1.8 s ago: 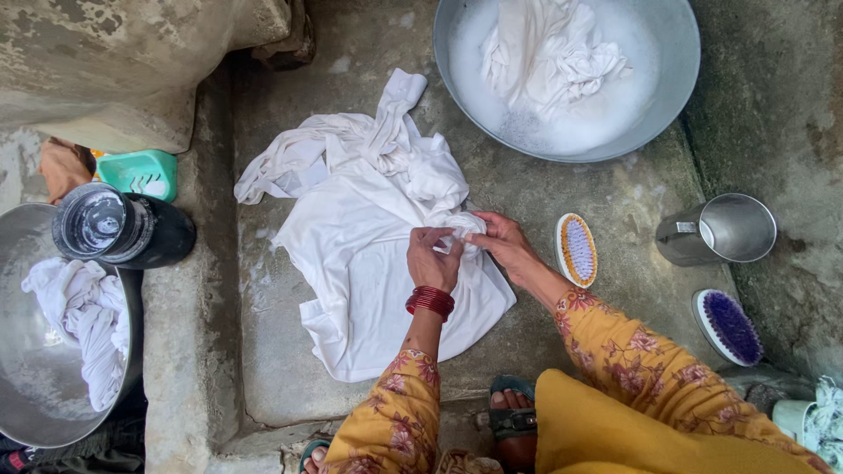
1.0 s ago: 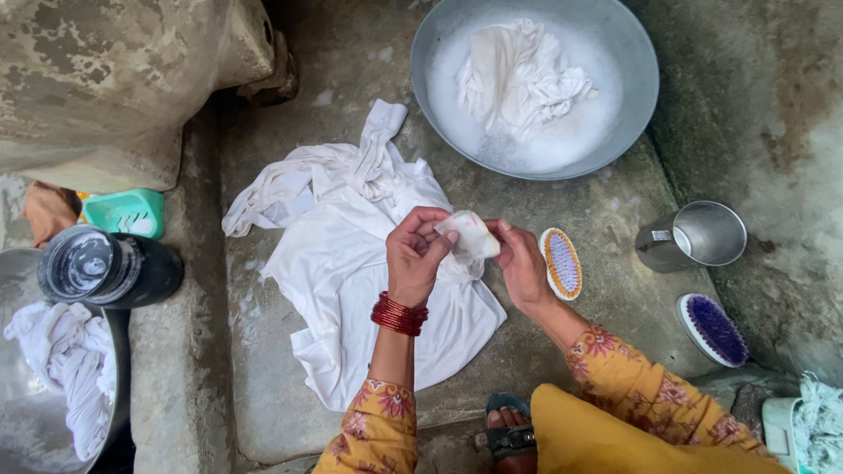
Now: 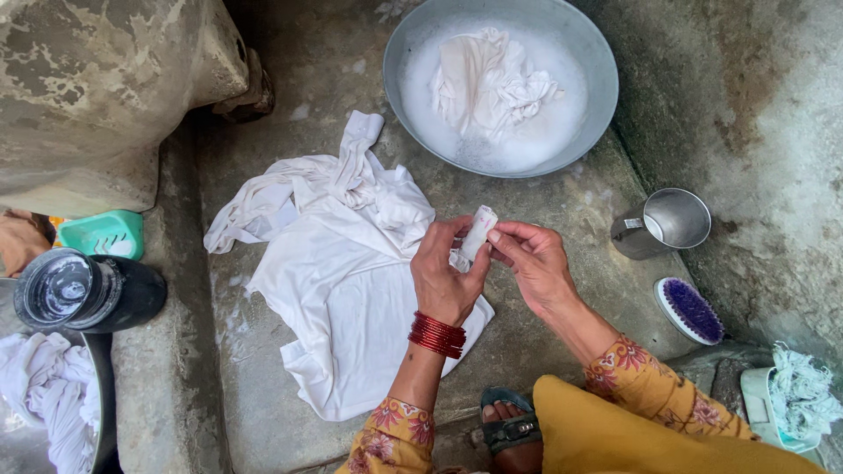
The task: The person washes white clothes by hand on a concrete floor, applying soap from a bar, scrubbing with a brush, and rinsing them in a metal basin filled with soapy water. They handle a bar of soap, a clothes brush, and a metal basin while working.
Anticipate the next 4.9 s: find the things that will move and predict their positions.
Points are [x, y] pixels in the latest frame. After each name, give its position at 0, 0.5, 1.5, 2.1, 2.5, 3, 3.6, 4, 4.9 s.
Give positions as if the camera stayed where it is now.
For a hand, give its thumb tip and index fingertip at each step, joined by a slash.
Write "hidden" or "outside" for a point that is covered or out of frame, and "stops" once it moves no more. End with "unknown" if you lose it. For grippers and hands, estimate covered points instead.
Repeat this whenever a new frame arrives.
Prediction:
left hand: [487, 245]/[469, 220] [480, 247]/[469, 226] [469, 241]/[468, 234] [481, 250]/[472, 230] [477, 247]/[470, 230] [473, 240]/[473, 235] [483, 245]/[474, 226] [478, 242]/[468, 232] [469, 238]/[468, 236]

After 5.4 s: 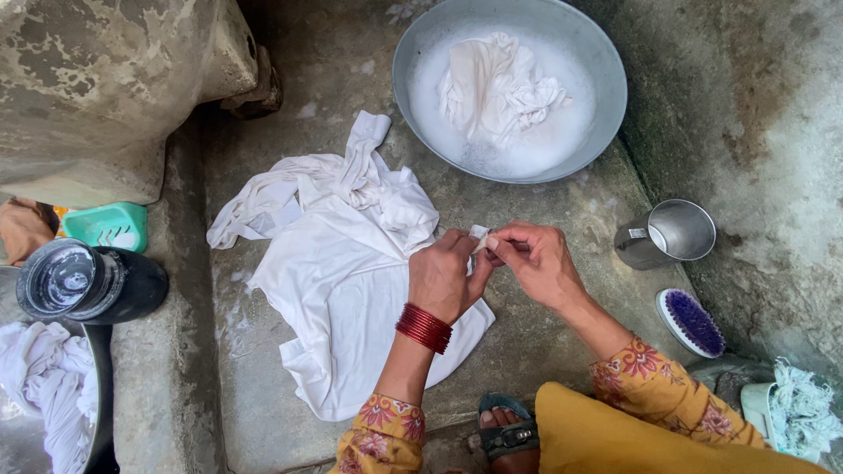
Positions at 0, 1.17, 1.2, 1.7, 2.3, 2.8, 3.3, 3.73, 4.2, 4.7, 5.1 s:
whitish banknote: [478, 236] [477, 241] [476, 240] [443, 250] [209, 370] outside outside outside outside stops
yellowish banknote: hidden [484, 247] [483, 246] [472, 251] [400, 239] [376, 229] [291, 212] [270, 354] outside outside [168, 473]
left hand: [484, 254]/[477, 245] [464, 240]/[466, 242] [460, 238]/[463, 241] [414, 235]/[427, 238] [306, 261]/[355, 259] [244, 339]/[223, 321] outside outside outside outside outside
right hand: [491, 243]/[486, 246] [501, 240]/[491, 244] [503, 240]/[492, 243] [510, 238]/[499, 240] [360, 297]/[364, 235] [347, 250]/[339, 215] [162, 290]/[138, 276] outside outside outside outside

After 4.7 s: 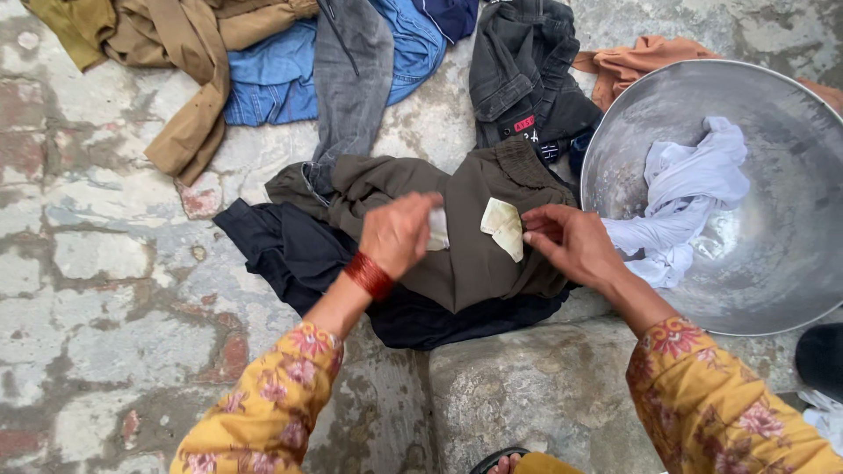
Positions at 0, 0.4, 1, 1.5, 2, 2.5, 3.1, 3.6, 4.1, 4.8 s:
yellowish banknote: [503, 226] [518, 215] [526, 195] [512, 184] [510, 150] [532, 182] hidden hidden hidden hidden
black garment: [323, 270] [323, 270] [323, 270] [348, 262] [223, 361] [136, 365] [466, 228] [428, 203] stops
left hand: [421, 220]/[436, 201] [467, 200]/[481, 181] [318, 237]/[283, 243] [303, 278]/[291, 273] [291, 272]/[300, 263] [241, 111]/[239, 90] [477, 252]/[457, 193] [425, 216]/[409, 178] [433, 226]/[405, 184] [669, 292]/[662, 236]
right hand: [526, 237]/[526, 220] [522, 254]/[538, 236] [544, 201]/[539, 197] [541, 180]/[539, 175] [537, 151]/[533, 146] [562, 171]/[553, 166] [516, 259]/[533, 200] [525, 205]/[520, 187] [551, 308]/[550, 286] outside

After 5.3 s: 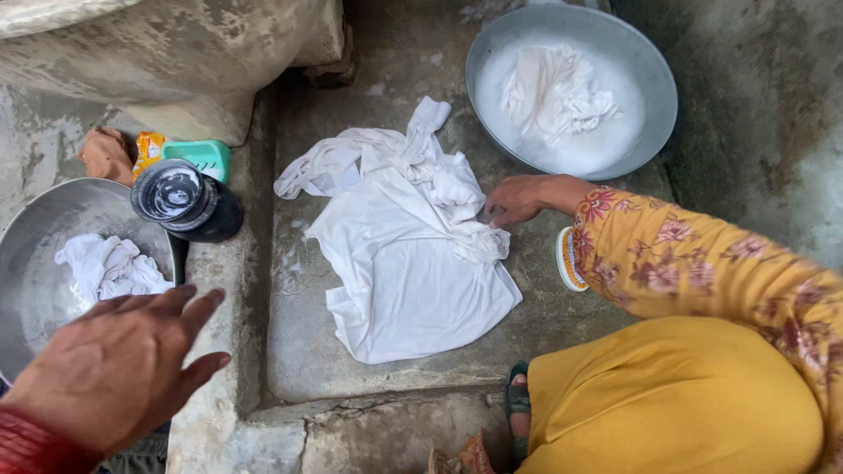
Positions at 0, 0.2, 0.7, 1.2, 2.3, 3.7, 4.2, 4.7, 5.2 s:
white shirt: [408, 244] [408, 244] [462, 202] [455, 199] [474, 209] [464, 202] stops
orange and white scrub brush: [570, 258] [570, 258] [570, 258] [570, 258] [570, 258] [570, 258] [590, 189] [592, 208] [587, 233]
left hand: [224, 351]/[213, 288] [338, 359]/[333, 310] [494, 278]/[478, 247] [517, 290]/[523, 260] [420, 273]/[410, 270] [379, 156]/[363, 139] [505, 326]/[514, 312] [544, 337]/[553, 311] [498, 272]/[494, 261]
right hand: [494, 225]/[491, 212] [505, 222]/[506, 210] [503, 160]/[515, 131] [523, 177]/[521, 176] [583, 261]/[582, 261] [545, 201]/[540, 193] [585, 262]/[612, 231] [580, 275]/[591, 240] [571, 282]/[599, 267]

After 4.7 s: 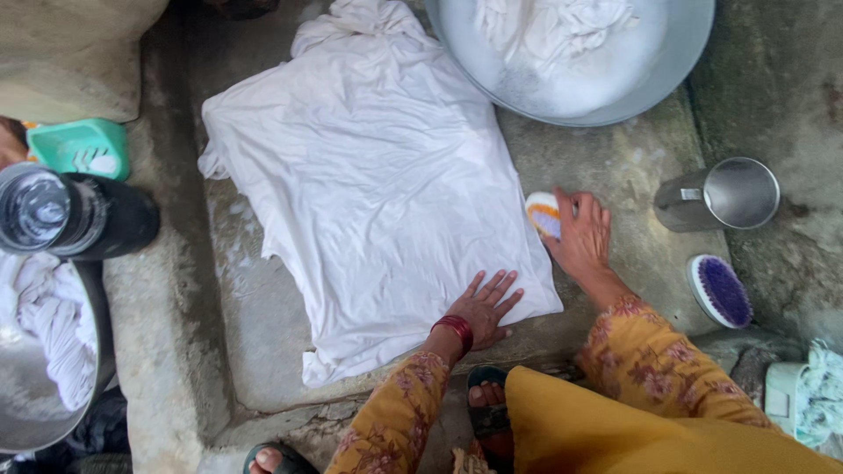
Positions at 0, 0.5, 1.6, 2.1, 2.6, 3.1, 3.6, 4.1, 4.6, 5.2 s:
orange and white scrub brush: [545, 216] [556, 226] hidden [508, 259] [507, 190] [519, 271] [511, 206] [526, 268] [528, 221] [490, 291]
left hand: [510, 331]/[518, 291] [437, 272]/[431, 252] [514, 330]/[514, 284] [533, 346]/[531, 312] [538, 340]/[535, 298] [540, 337]/[533, 298] [544, 344]/[539, 305] [542, 342]/[538, 306] [545, 353]/[543, 312] [480, 353]/[483, 315]
right hand: [546, 240]/[558, 190] [537, 250]/[571, 218] [517, 110]/[511, 68] [496, 282]/[472, 245] [507, 233]/[489, 199] [516, 267]/[488, 229] [506, 249]/[482, 218] [510, 256]/[487, 221] [526, 244]/[503, 214] [478, 258]/[449, 224]

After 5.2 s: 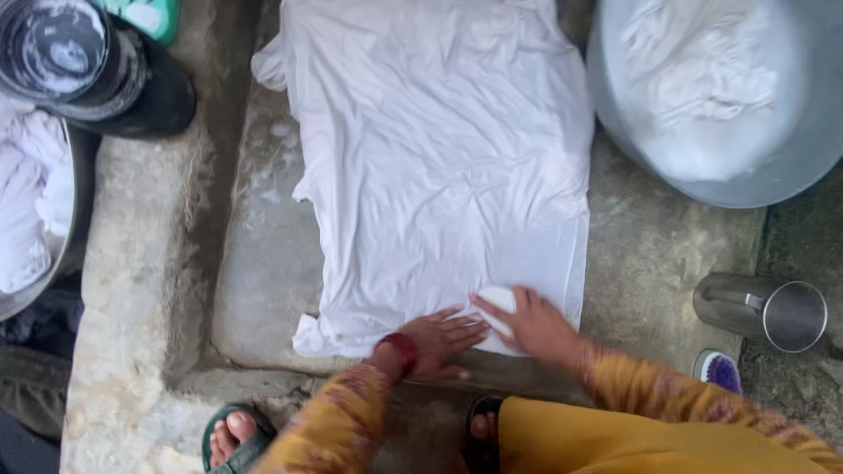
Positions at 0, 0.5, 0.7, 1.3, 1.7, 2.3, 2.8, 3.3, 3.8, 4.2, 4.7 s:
orange and white scrub brush: [497, 305] [433, 188] [407, 309] [408, 228] [403, 289] [413, 75] [326, 92] [299, 127] [275, 106] [272, 17] [396, 46]
left hand: [467, 363]/[477, 324] [405, 371]/[420, 328] [406, 371]/[420, 327] [406, 348]/[423, 305] [402, 355]/[413, 313] [387, 342]/[404, 295] [389, 300]/[395, 260] [387, 298]/[398, 250] [385, 296]/[394, 249] [397, 302]/[407, 258] [466, 305]/[484, 262]
right hand: [501, 271]/[486, 227] [434, 248]/[405, 210] [420, 249]/[394, 215] [409, 219]/[396, 174] [402, 251]/[377, 210] [408, 104]/[395, 51] [327, 123]/[292, 86] [309, 148]/[276, 125] [294, 135]/[261, 107] [281, 55]/[244, 3] [392, 79]/[371, 31]

